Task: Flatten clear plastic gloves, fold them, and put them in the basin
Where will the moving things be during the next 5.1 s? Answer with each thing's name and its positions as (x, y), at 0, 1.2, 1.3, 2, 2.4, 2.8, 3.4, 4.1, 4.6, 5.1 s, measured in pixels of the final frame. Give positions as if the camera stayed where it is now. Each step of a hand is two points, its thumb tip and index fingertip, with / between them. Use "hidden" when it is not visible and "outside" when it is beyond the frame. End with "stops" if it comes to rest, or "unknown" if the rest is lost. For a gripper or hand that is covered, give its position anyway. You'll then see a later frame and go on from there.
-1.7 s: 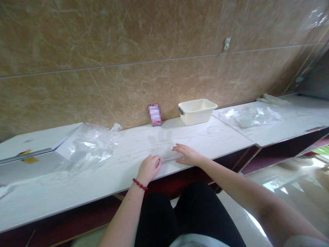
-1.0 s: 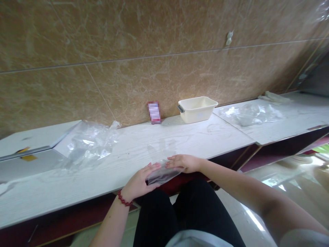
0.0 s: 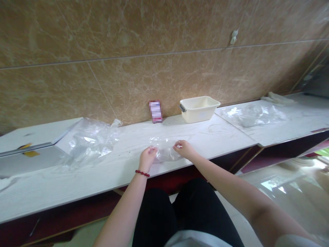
clear plastic glove: (166, 151) (168, 150) (168, 150) (167, 148) (167, 148) (166, 148) (170, 148) (174, 149) stops
left hand: (157, 149)/(157, 149) (158, 147)/(157, 149) (158, 146)/(157, 149) (155, 144)/(153, 139) (155, 144)/(150, 138) (150, 142)/(149, 138) (171, 153)/(168, 144) (173, 157)/(171, 145) (173, 157)/(172, 145) (173, 156)/(176, 149)
right hand: (174, 147)/(175, 147) (177, 149)/(178, 146) (176, 146)/(178, 143) (175, 143)/(174, 136) (176, 145)/(176, 137) (173, 148)/(174, 139) (175, 147)/(175, 139) (184, 151)/(184, 146) (185, 137)/(180, 132) (183, 135)/(180, 132)

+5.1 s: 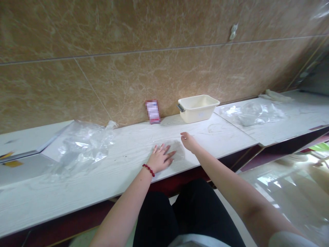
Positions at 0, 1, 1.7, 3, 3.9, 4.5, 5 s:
clear plastic glove: (173, 150) (161, 152) (166, 155) (165, 155) (167, 153) (165, 151) (161, 153)
left hand: (172, 160)/(176, 152) (150, 154)/(152, 146) (169, 146)/(168, 140) (169, 138)/(168, 132) (170, 149)/(166, 141) (165, 161)/(161, 143) (148, 151)/(148, 147)
right hand: (182, 136)/(179, 134) (170, 148)/(169, 142) (166, 155)/(164, 144) (163, 154)/(163, 141) (169, 151)/(170, 140) (169, 152)/(172, 140) (172, 149)/(173, 140)

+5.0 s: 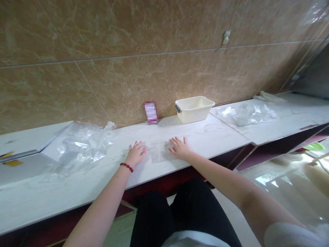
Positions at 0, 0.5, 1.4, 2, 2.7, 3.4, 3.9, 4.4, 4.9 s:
clear plastic glove: (158, 152) (163, 154) (168, 151) (171, 150) (168, 143) (159, 147) (157, 145) (153, 147) (154, 146)
left hand: (146, 150)/(146, 147) (154, 154)/(154, 148) (168, 159)/(169, 152) (167, 157)/(169, 150) (162, 141)/(168, 141) (153, 141)/(158, 142) (150, 139)/(154, 139) stops
right hand: (169, 148)/(170, 140) (176, 152)/(173, 150) (180, 156)/(181, 156) (179, 151)/(178, 151) (187, 132)/(182, 133) (167, 141)/(168, 135) (162, 136)/(161, 133) (162, 123)/(158, 115) (159, 117)/(154, 108)

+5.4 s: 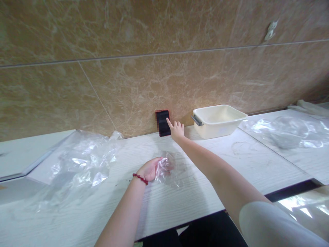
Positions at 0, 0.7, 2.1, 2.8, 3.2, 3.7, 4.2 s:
clear plastic glove: (168, 169) (167, 170) (170, 165) (171, 165) (169, 165) (168, 164) (166, 160)
left hand: (163, 159)/(170, 160) (165, 160)/(171, 160) (163, 156)/(171, 157) (163, 157)/(166, 151) (163, 156)/(170, 156) (162, 158)/(167, 154) (156, 154)/(159, 146)
right hand: (174, 128)/(169, 117) (178, 128)/(173, 116) (173, 156)/(173, 156) (178, 150)/(178, 150) (179, 152)/(180, 149) (176, 171)/(176, 159) (176, 146)/(175, 150)

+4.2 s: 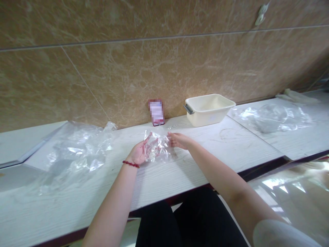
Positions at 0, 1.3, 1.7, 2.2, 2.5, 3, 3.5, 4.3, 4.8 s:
clear plastic glove: (158, 146) (159, 148) (159, 147) (158, 144) (159, 146) (160, 143) (162, 143) (159, 137) (159, 137)
left hand: (149, 140)/(152, 134) (151, 147)/(155, 143) (151, 146)/(155, 142) (150, 145)/(154, 140) (151, 145)/(153, 140) (149, 144)/(149, 137) (152, 142)/(149, 134) stops
right hand: (168, 133)/(167, 137) (167, 142)/(166, 141) (167, 141)/(166, 140) (168, 140)/(166, 138) (168, 136)/(167, 136) (170, 136)/(170, 137) (170, 136)/(171, 137) (167, 135)/(167, 135) (164, 141)/(166, 136)

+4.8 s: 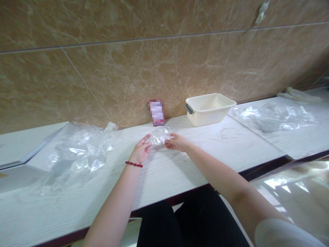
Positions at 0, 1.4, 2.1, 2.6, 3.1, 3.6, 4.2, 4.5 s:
clear plastic glove: (159, 137) (163, 144) (165, 146) (163, 148) (162, 147) (164, 147) (164, 149) (163, 149)
left hand: (152, 143)/(151, 134) (156, 151)/(156, 141) (155, 152)/(156, 144) (154, 154)/(157, 145) (151, 147)/(152, 141) (168, 147)/(167, 137) (163, 144)/(159, 139) (163, 146)/(160, 140)
right hand: (165, 141)/(167, 136) (167, 144)/(169, 134) (177, 147)/(173, 139) (159, 148)/(156, 142) (159, 150)/(156, 143) (159, 154)/(156, 143) (163, 152)/(158, 143) (163, 152)/(159, 143)

